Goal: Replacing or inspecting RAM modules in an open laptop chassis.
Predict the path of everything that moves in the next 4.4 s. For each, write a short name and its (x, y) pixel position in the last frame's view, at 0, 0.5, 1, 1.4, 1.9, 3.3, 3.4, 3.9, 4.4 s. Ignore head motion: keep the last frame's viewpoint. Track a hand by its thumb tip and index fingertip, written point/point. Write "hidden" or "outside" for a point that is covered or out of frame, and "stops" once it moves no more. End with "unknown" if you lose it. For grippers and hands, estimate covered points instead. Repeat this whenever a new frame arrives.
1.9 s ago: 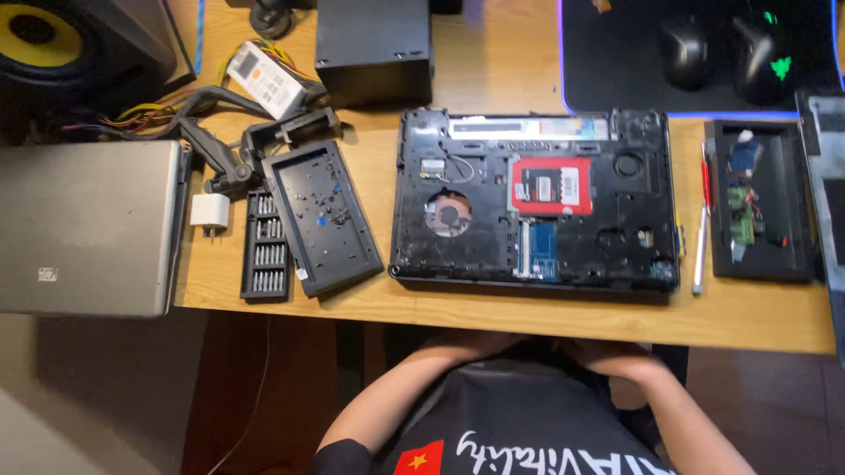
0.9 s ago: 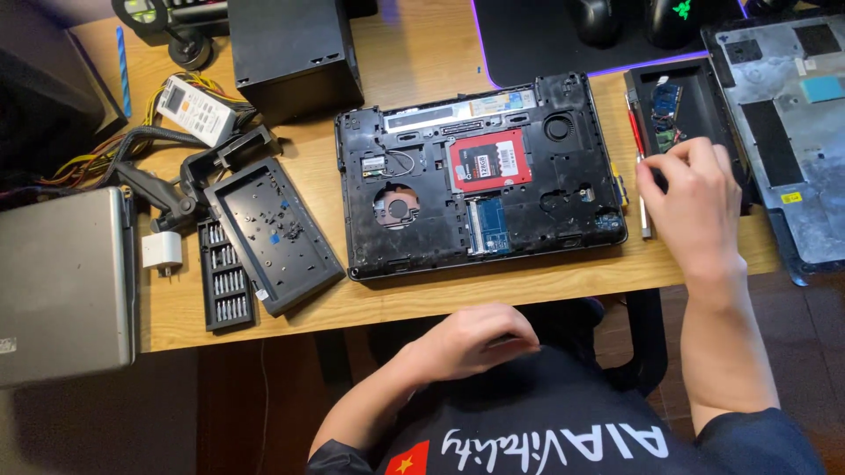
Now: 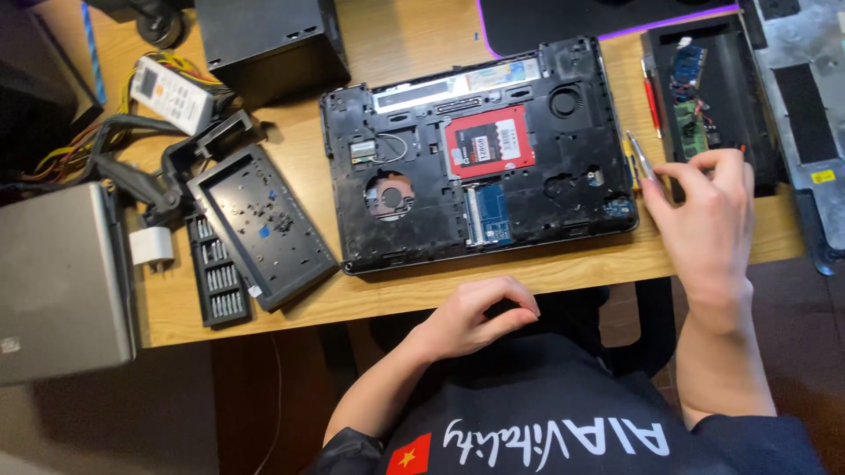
silver precision screwdriver: (647, 169) (676, 175) (564, 301) (556, 300) (546, 297) (550, 316) (549, 314) (548, 308) (545, 305)
left hand: (530, 318)/(530, 311) (527, 330)/(524, 320) (512, 298)/(511, 289) (508, 304)/(512, 296) (499, 299)/(500, 290) (510, 325)/(505, 315) (511, 324)/(505, 314) (507, 314)/(502, 305) (504, 316)/(503, 302)
right hand: (650, 187)/(661, 178) (675, 181)/(686, 180) (607, 298)/(601, 277) (587, 295)/(579, 281) (579, 293)/(572, 279) (579, 308)/(568, 296) (579, 305)/(569, 295) (579, 298)/(570, 288) (578, 297)/(569, 287)

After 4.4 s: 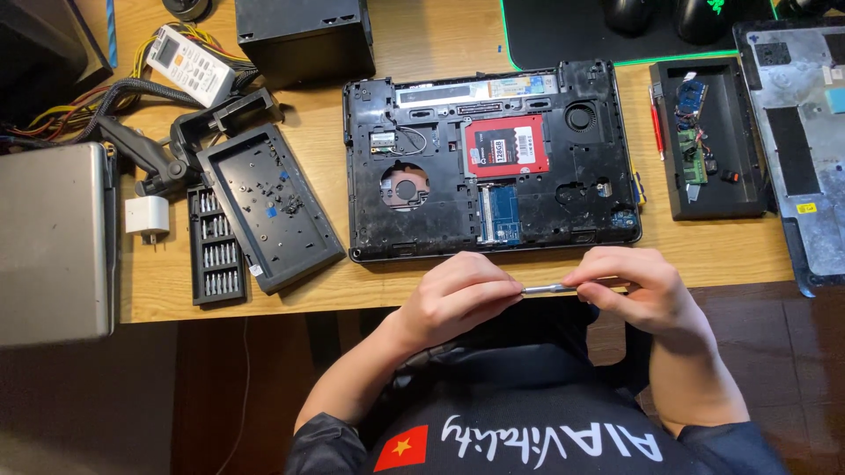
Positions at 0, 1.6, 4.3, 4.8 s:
silver precision screwdriver: (561, 288) (557, 287) (489, 106) (489, 105)
left hand: (514, 301)/(517, 285) (512, 301)/(513, 271) (523, 225)/(490, 168) (522, 225)/(489, 167)
right hand: (580, 290)/(572, 281) (580, 288)/(571, 281) (483, 108)/(485, 96) (487, 105)/(489, 88)

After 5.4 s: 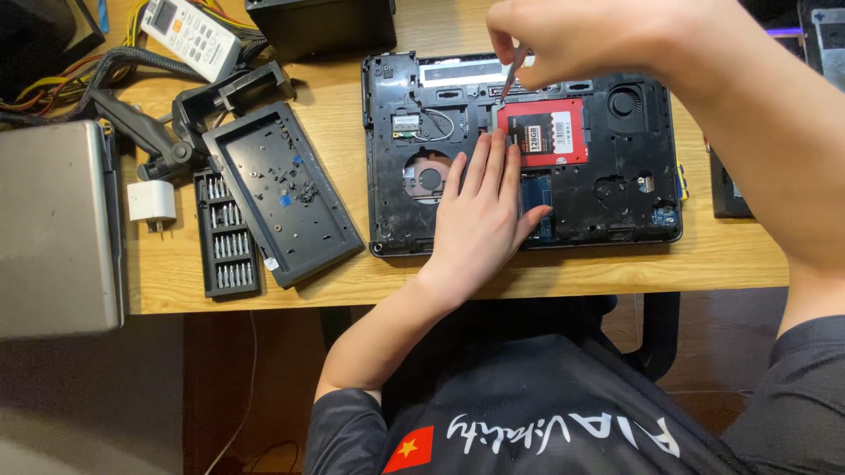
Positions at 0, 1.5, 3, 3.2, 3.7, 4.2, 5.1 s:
silver precision screwdriver: (516, 66) (511, 72) (516, 69) (506, 85) stops
right hand: (515, 69)/(510, 47) (507, 88)/(505, 65) (515, 81)/(511, 53) (502, 82)/(524, 56) (494, 83)/(512, 58) (497, 81)/(522, 53) (501, 79)/(506, 58)

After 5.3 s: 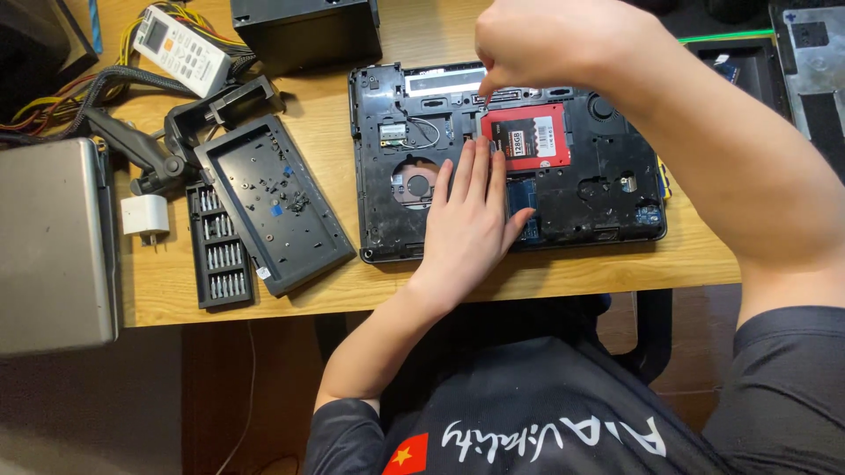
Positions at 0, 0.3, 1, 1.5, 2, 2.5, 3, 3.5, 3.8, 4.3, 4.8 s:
silver precision screwdriver: (488, 96) (488, 97) (493, 98) (492, 104) (518, 146) (517, 149) (511, 171) (506, 179) (521, 172) (493, 177) (568, 137)
left hand: (526, 213)/(494, 153) (527, 213)/(495, 153) (527, 216)/(495, 155) (521, 220)/(488, 159) (502, 244)/(481, 194) (502, 246)/(481, 195) (502, 248)/(481, 197) stops
right hand: (489, 94)/(507, 65) (490, 92)/(498, 71) (497, 95)/(500, 72) (498, 102)/(500, 77) (515, 161)/(511, 143) (515, 164)/(509, 145) (530, 183)/(529, 171) (546, 185)/(508, 171) (527, 184)/(505, 165) (498, 164)/(523, 152) unknown

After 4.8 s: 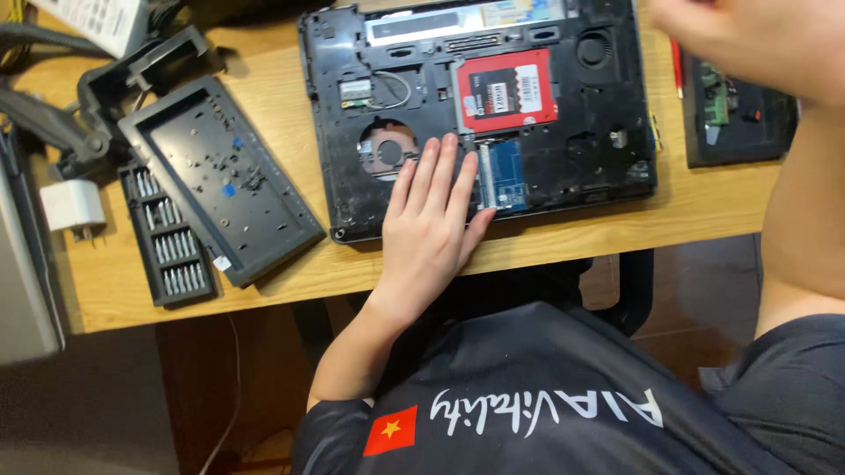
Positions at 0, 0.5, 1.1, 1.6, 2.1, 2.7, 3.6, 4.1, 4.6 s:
silver precision screwdriver: (572, 78) (654, 31) stops
yellow and blue screwdriver: (657, 133) (657, 133) (657, 133) (652, 124) (647, 117) (651, 110) (682, 107) stops
left hand: (488, 211)/(469, 155) (483, 200)/(480, 148) (481, 195)/(478, 144) (484, 215)/(470, 145) (478, 215)/(461, 147) (473, 216)/(457, 151) (463, 210)/(468, 158) (468, 199)/(476, 145) (470, 209)/(475, 155)

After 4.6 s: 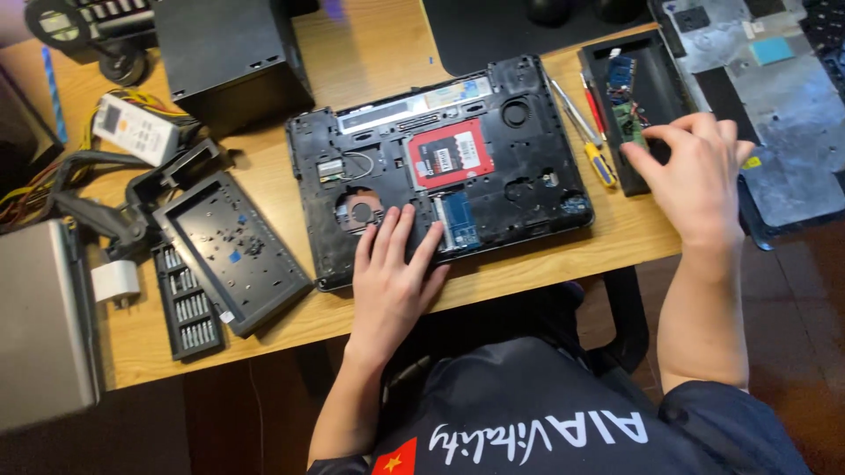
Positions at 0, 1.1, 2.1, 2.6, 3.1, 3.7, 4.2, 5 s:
green RAM module: (630, 125) (639, 128) (468, 249) (478, 254) (463, 245) (463, 242) (459, 245) (467, 258)
left hand: (442, 265)/(436, 221) (441, 271)/(435, 226) (468, 259)/(467, 259) (464, 258)/(468, 257) (454, 249)/(453, 252) (447, 238)/(446, 228) (448, 250)/(445, 239) (452, 271)/(449, 265)
right hand: (632, 153)/(647, 144) (639, 155)/(658, 144) (481, 277)/(484, 271) (482, 288)/(480, 252) (482, 272)/(460, 230) (476, 270)/(454, 212) (474, 276)/(454, 220) (483, 291)/(466, 238)

